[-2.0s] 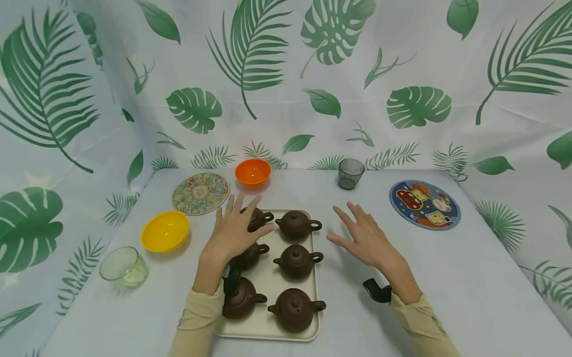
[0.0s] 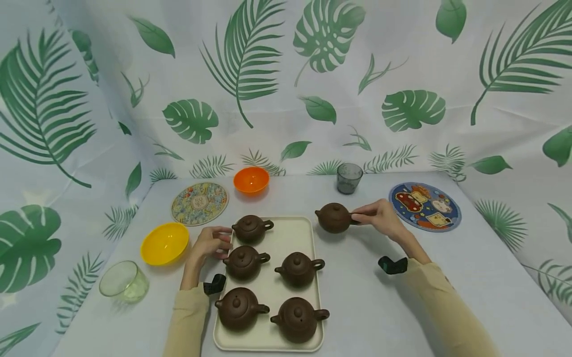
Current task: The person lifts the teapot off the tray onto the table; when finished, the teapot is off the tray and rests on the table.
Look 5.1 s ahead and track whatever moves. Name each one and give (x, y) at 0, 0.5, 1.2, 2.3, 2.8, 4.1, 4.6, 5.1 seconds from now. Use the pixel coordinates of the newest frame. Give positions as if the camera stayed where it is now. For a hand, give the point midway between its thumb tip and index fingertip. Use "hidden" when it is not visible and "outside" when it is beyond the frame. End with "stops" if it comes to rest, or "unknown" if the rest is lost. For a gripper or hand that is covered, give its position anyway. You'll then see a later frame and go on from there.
small squat brown clay teapot: (333, 217) (382, 219) stops
small brown clay teapot: (250, 229) (250, 229) (250, 229) (250, 229) (249, 230) (327, 216) (328, 222) (328, 222)
right hand: (360, 215) (411, 216) (408, 209) (276, 212) (273, 225) (351, 212) (352, 217) (341, 212)

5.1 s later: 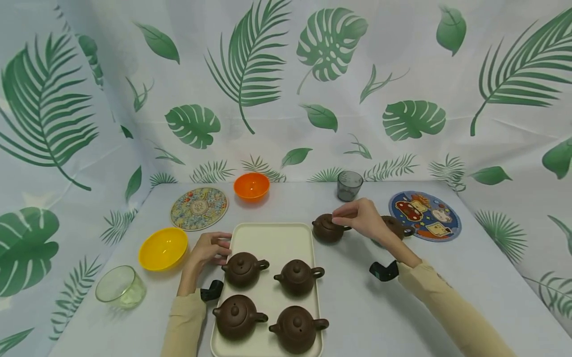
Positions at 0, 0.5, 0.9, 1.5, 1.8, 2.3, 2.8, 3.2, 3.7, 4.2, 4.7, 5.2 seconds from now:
medium round brown clay teapot: (297, 278) (297, 278) (296, 278) (303, 275) (334, 262) (388, 264) (395, 264) stops
right hand: (342, 219) (321, 262) (321, 272) (328, 270) (362, 258) (416, 259) (424, 259) (423, 254) (367, 237) (293, 251) (269, 265) (276, 264)

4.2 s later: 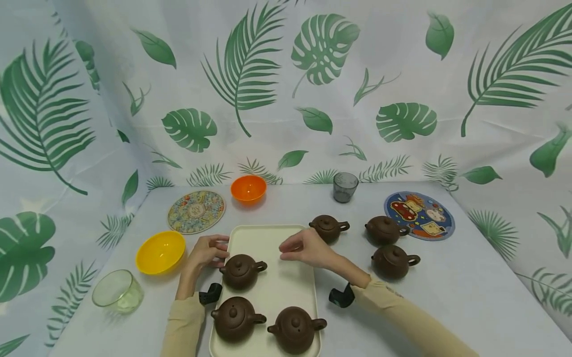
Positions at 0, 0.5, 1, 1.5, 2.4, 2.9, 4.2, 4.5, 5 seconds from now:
medium brown clay teapot: (240, 272) (240, 272) (248, 273) (306, 254) (329, 258) stops
large brown clay teapot: (294, 329) (294, 329) (294, 329) (294, 329) (294, 329) (294, 329) (298, 324) (337, 306) (404, 301)
right hand: (290, 252) (266, 266) (273, 265) (331, 249) (354, 252) (345, 250) (327, 316) (367, 298) (434, 295)

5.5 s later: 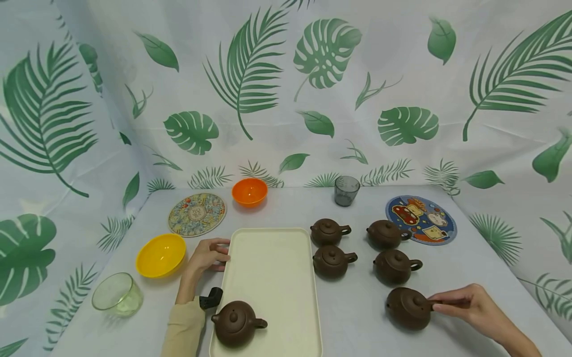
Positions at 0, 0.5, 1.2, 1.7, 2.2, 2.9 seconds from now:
large brown clay teapot: (236, 323) (236, 323) (236, 323) (236, 323) (239, 327) (324, 307)
right hand: (439, 302) (438, 298) (334, 294) (264, 325) (265, 320) (355, 300)

